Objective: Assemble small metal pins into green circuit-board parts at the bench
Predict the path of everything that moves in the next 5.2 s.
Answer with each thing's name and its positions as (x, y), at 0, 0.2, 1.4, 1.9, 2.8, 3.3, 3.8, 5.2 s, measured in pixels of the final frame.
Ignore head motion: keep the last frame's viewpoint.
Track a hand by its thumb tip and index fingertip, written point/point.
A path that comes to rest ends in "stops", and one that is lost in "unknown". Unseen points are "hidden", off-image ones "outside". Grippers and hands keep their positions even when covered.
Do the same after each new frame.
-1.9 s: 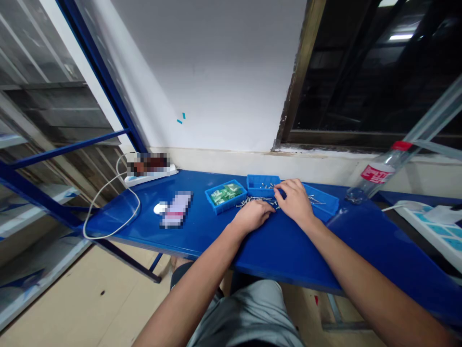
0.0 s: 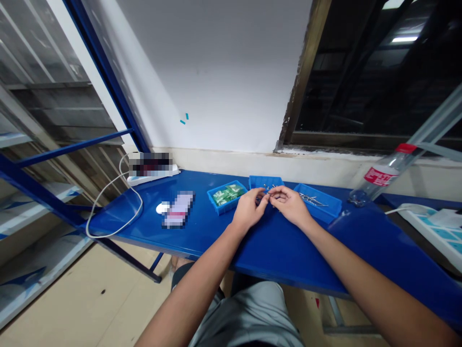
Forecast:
bunch of small metal pins: (269, 195) (268, 196) (267, 196) (267, 195) (267, 196) (267, 196) (267, 196) (278, 187)
right hand: (269, 198)/(269, 194) (269, 198)/(268, 196) (268, 197)/(268, 196) (268, 199)/(267, 196) (266, 201)/(267, 196) (268, 199)/(267, 197) (266, 201)/(268, 195) (276, 189)/(277, 184)

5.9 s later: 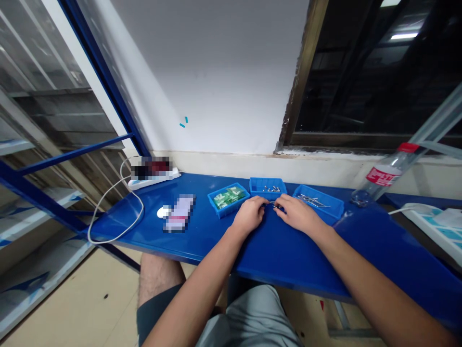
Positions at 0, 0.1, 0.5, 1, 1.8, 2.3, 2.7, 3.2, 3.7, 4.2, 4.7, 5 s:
bunch of small metal pins: (273, 202) (272, 202) (269, 203) (269, 196) (269, 196) (268, 197) (270, 198) (269, 199) (269, 197) (282, 189) (279, 190) (268, 196)
left hand: (261, 209)/(271, 204) (262, 209)/(271, 205) (263, 209)/(271, 205) (267, 202)/(274, 198) (268, 200)/(271, 199) (265, 202)/(270, 199) (270, 202)/(272, 202) (266, 205)/(270, 202) (265, 203)/(267, 192) (281, 224)/(286, 219) (269, 209)/(277, 207) (263, 200)/(268, 196)
right hand: (276, 209)/(274, 209) (276, 209)/(273, 210) (273, 209)/(267, 210) (271, 199)/(268, 197) (271, 200)/(267, 198) (269, 201)/(268, 200) (272, 202)/(270, 199) (268, 201)/(269, 200) (269, 203)/(267, 198) (283, 192)/(280, 189) (280, 192)/(277, 191) (269, 201)/(268, 199)

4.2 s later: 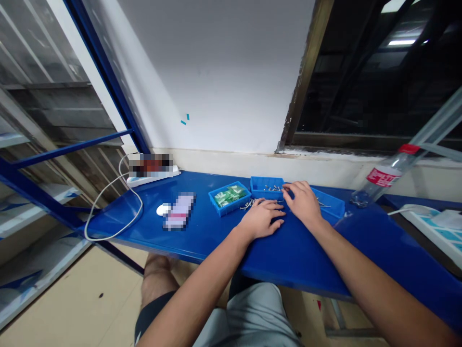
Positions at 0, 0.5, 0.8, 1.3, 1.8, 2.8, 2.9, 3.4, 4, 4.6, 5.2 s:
bunch of small metal pins: (284, 188) (280, 189) (269, 195) (272, 194) (269, 196) (270, 196) (269, 196) (269, 196) (269, 198) (269, 196) (279, 187)
left hand: (283, 223)/(287, 218) (270, 208)/(278, 206) (265, 199)/(270, 195) (271, 202)/(274, 187) (266, 202)/(271, 197) (268, 202)/(272, 198) (268, 202)/(271, 199) (264, 202)/(268, 194) (267, 201)/(268, 198) (265, 200)/(265, 192) (273, 209)/(275, 202)
right hand: (284, 191)/(281, 188) (282, 191)/(278, 190) (271, 200)/(270, 197) (275, 200)/(272, 196) (271, 199)/(270, 197) (271, 199)/(270, 197) (271, 199)/(270, 196) (270, 201)/(269, 196) (271, 200)/(270, 199) (271, 198)/(273, 196) (282, 191)/(278, 189)

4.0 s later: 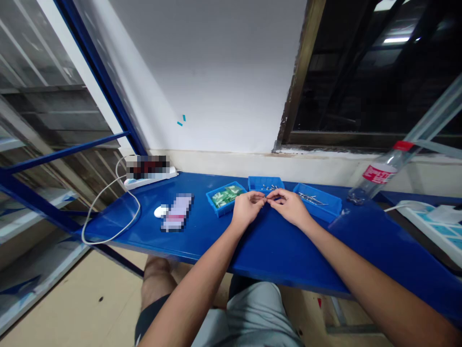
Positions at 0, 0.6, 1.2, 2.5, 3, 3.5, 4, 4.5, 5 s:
bunch of small metal pins: (266, 198) (267, 195) (276, 186) (271, 194) (265, 194) stops
left hand: (265, 201)/(265, 197) (263, 200)/(263, 192) (271, 209)/(273, 202) (268, 209)/(273, 210) (263, 196)/(265, 190) (266, 202)/(271, 190) (262, 201)/(265, 191) (267, 198)/(269, 199) (263, 202)/(269, 199)
right hand: (268, 200)/(267, 199) (268, 198)/(271, 195) (280, 190)/(275, 188) (272, 196)/(268, 197) (267, 200)/(264, 197) (270, 200)/(267, 195) (268, 199)/(268, 199) (270, 201)/(267, 198) (268, 199)/(269, 195)

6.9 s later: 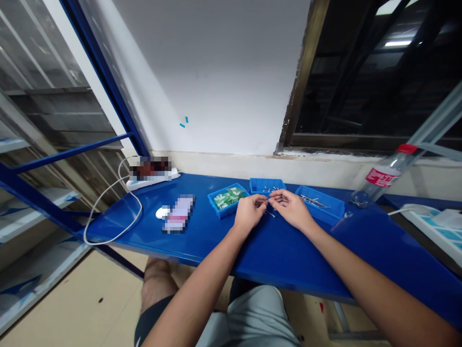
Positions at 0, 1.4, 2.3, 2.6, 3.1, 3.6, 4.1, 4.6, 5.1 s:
bunch of small metal pins: (269, 198) (278, 190) (270, 197) (268, 198) (266, 197) (268, 197) (270, 196) (278, 191) hidden
left hand: (265, 205)/(269, 201) (276, 213)/(279, 211) (271, 202)/(271, 199) (266, 204)/(271, 200) (265, 203)/(267, 195) (266, 204)/(270, 200) (266, 201)/(265, 189) (267, 198)/(267, 190) (261, 192)/(264, 186)
right hand: (269, 201)/(270, 198) (279, 193)/(276, 190) (273, 202)/(269, 199) (270, 201)/(269, 198) (271, 203)/(266, 200) (271, 199)/(269, 197) (270, 201)/(269, 194) (280, 193)/(277, 193) (259, 221)/(249, 215)

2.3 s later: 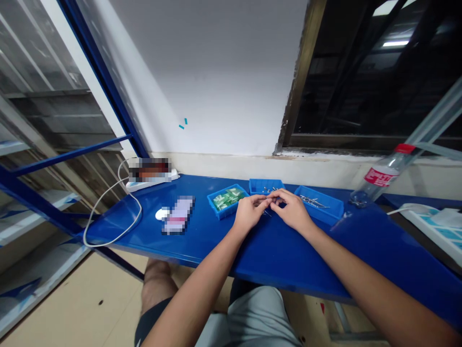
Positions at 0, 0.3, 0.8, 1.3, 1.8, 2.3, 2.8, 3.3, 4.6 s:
bunch of small metal pins: (269, 198) (267, 198) (266, 198) (268, 198) (269, 196) (277, 191) hidden hidden hidden
left hand: (271, 202)/(271, 199) (266, 204)/(270, 201) (264, 203)/(267, 196) (266, 204)/(270, 201) (265, 202)/(265, 190) (266, 198)/(267, 191) (261, 193)/(263, 187) (262, 196)/(267, 190) (262, 197)/(266, 193)
right hand: (273, 203)/(268, 199) (270, 201)/(268, 199) (270, 203)/(266, 201) (270, 200)/(268, 197) (270, 201)/(269, 195) (279, 194)/(276, 194) (259, 222)/(249, 216) (258, 213)/(249, 201) (260, 208)/(252, 204)

